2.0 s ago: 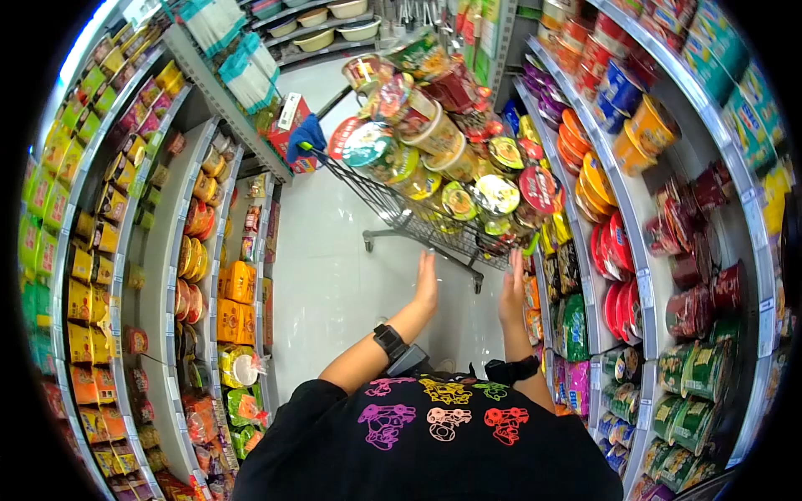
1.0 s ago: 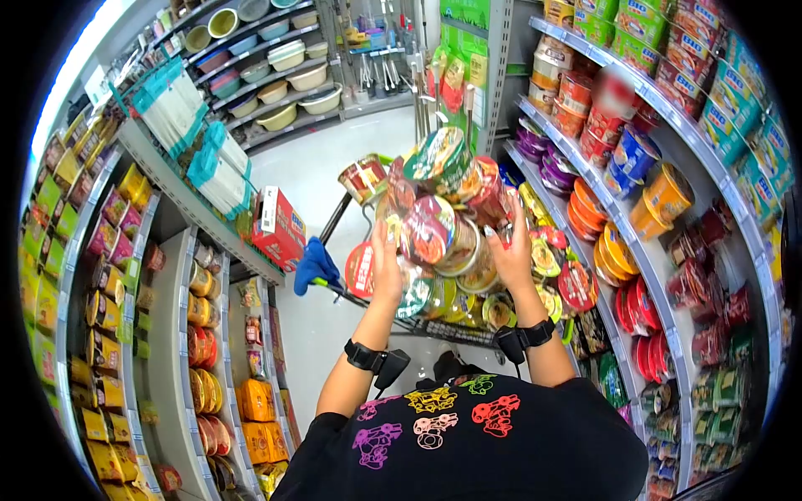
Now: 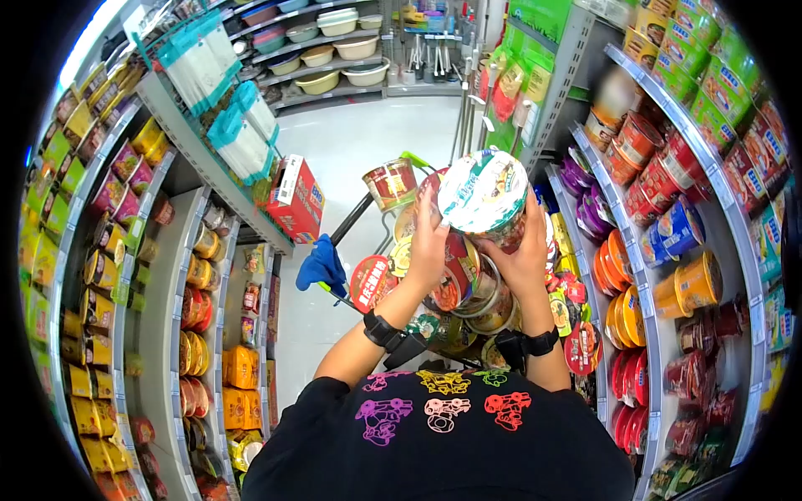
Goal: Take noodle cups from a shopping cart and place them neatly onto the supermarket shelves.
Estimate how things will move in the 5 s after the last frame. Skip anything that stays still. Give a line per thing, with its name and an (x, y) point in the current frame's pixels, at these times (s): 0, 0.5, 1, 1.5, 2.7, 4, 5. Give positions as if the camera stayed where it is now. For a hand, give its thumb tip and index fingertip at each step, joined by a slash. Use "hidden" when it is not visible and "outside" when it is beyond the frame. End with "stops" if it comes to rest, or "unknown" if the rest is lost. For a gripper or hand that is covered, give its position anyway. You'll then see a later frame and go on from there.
green noodle cup: (485, 198) (504, 207) (446, 310) (440, 398) outside outside outside
left hand: (445, 222)/(429, 184) (436, 264)/(422, 195) (333, 397)/(393, 311) (360, 437)/(429, 393) unknown
right hand: (482, 240)/(530, 190) (485, 266)/(557, 218) (473, 353)/(474, 324) (470, 441)/(441, 413) outside outside outside

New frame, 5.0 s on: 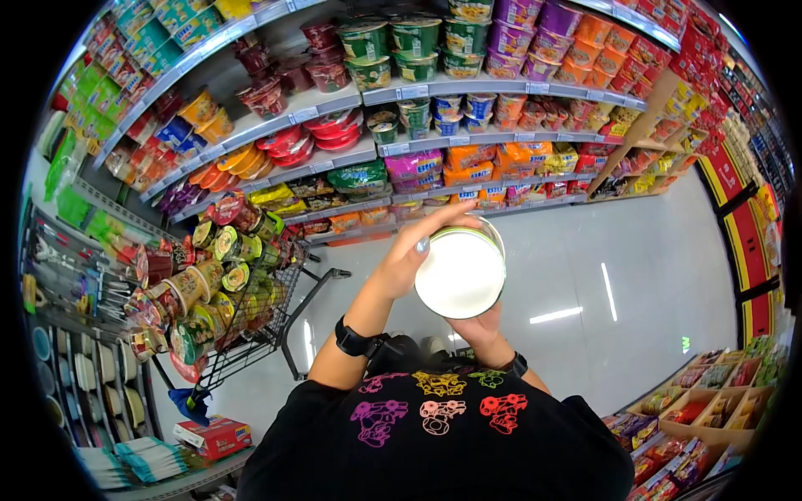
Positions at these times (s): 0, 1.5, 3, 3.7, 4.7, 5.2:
green noodle cup: (460, 268) (430, 122) (420, 3) (414, 8) stops
left hand: (422, 242)/(470, 203) (383, 113)/(393, 90) (404, 14)/outside (402, 24)/(388, 2) (420, 64)/(401, 48) (377, 209)/(368, 215)
right hand: (500, 273)/(459, 252) (457, 123)/(474, 106) (409, 13)/(447, 1) (414, 12)/outside (450, 71)/(458, 55) (415, 146)/(415, 143)

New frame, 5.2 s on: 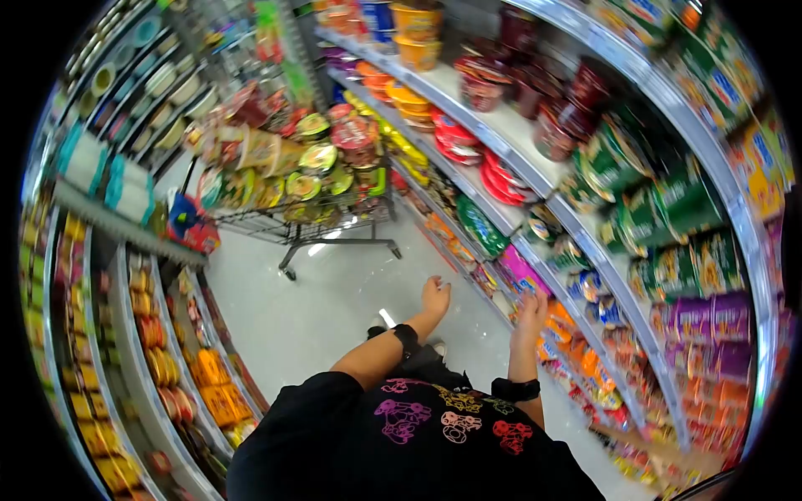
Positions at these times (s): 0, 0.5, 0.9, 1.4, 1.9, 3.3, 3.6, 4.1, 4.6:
dark red noodle cup: (223, 145) (223, 145) (223, 145) (223, 145) (219, 143) (158, 168) (139, 223) (159, 275) (236, 262)
left hand: (448, 285)/(439, 277) (290, 274)/(286, 271) (231, 273)/(228, 270) (186, 205)/(181, 198) (205, 149)/(206, 146) (140, 182)/(141, 173) (129, 240)/(129, 235) (143, 290)/(150, 286) (206, 259)/(220, 256)
right hand: (529, 296)/(534, 287) (323, 249)/(330, 235) (247, 262)/(253, 245) (199, 183)/(211, 144) (206, 161)/(214, 120) (163, 187)/(147, 148) (142, 243)/(127, 202) (158, 297)/(145, 255) (212, 292)/(226, 240)

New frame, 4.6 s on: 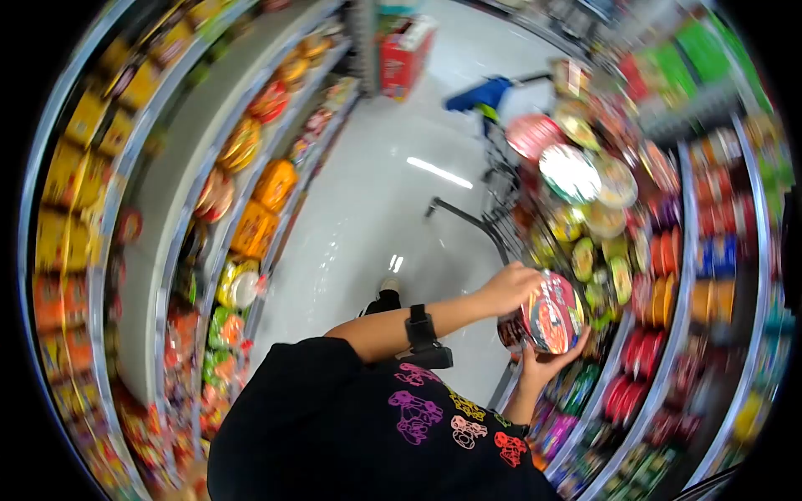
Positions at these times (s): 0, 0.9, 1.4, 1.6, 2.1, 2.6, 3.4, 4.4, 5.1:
dark red noodle cup: (546, 314) outside outside outside outside outside (579, 446) (593, 393) (588, 392)
left hand: (540, 280)/(539, 283) outside/(562, 497) outside outside outside outside (629, 417)/(623, 426) (643, 394)/(642, 402) (643, 399)/(631, 411)
right hand: (526, 340)/(588, 327) outside outside outside outside (489, 500)/(514, 482) (548, 475)/(594, 461) (561, 386)/(595, 370) (558, 382)/(590, 364)

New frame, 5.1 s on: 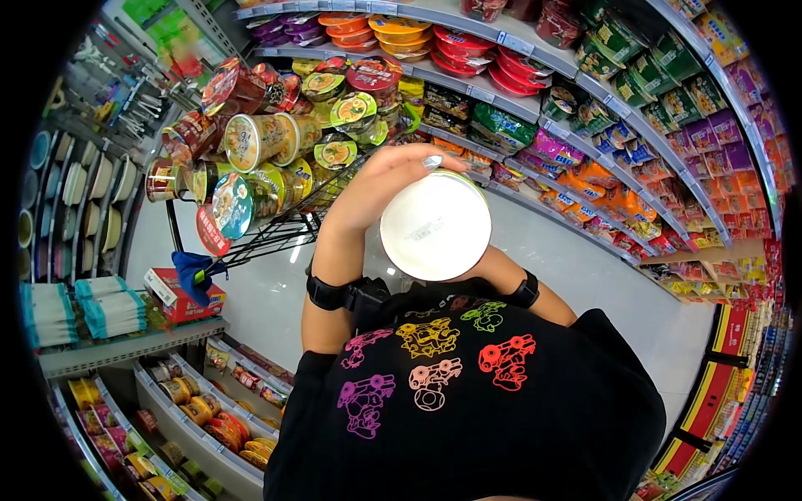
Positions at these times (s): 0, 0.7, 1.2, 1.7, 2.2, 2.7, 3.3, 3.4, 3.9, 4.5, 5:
dark red noodle cup: (435, 225) (412, 217) (315, 202) (205, 305) (173, 346) (155, 314) (116, 316) (116, 319) (126, 338) (157, 343) (150, 343)
blue cloth: (194, 274) (194, 274) (194, 274) (194, 274) (190, 268) (185, 258) (126, 257) (125, 259) (136, 280) (175, 321) (171, 321)
left hand: (434, 162)/(463, 168) (379, 190)/(409, 161) (304, 278)/(253, 170) (218, 324)/(183, 315) (174, 358)/(170, 359) (157, 325)/(150, 328) (127, 334)/(104, 315) (128, 341)/(103, 314) (146, 365)/(114, 309) (82, 390)/(59, 359) unknown
right hand: (415, 268)/(393, 228) (415, 268)/(395, 244) (385, 185)/(334, 175) (210, 263)/(211, 280) (180, 298)/(169, 282) (163, 275)/(164, 270) (111, 297)/(96, 285) (102, 298)/(95, 283) (98, 303)/(105, 300) (129, 299)/(136, 323) (121, 302)/(133, 319)

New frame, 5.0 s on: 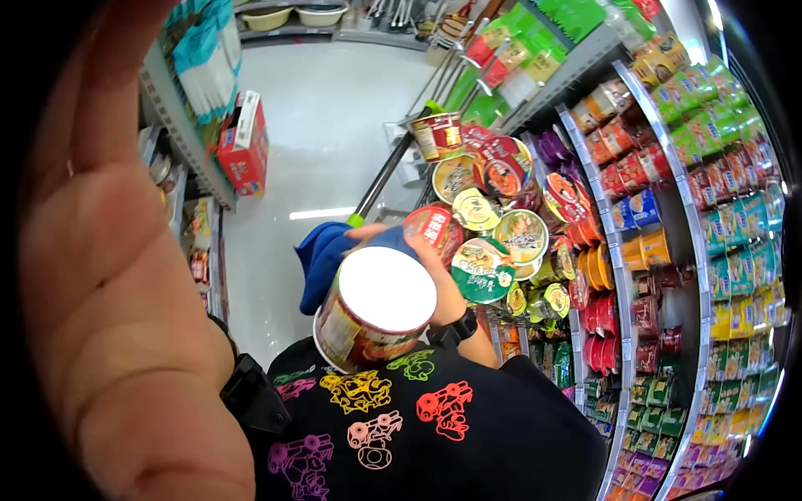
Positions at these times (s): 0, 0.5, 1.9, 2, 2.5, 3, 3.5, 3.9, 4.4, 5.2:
dark red noodle cup: (375, 309) (395, 307) (360, 294) (360, 293) (366, 249) (387, 227) (452, 220) (479, 221) (440, 213) (440, 224)
blue cloth: (333, 256) (358, 237) (292, 283) (295, 279) (317, 189) (324, 188) (362, 211) (385, 204) (356, 192) (361, 187)
right hand: (411, 226)/(359, 232) (448, 237)/(384, 223) (406, 309)/(360, 257) (405, 291)/(360, 254) (408, 251)/(374, 223) (396, 252)/(416, 188) (471, 227)/(477, 211) (499, 238)/(504, 216) (443, 226)/(469, 200) (432, 246)/(477, 208)

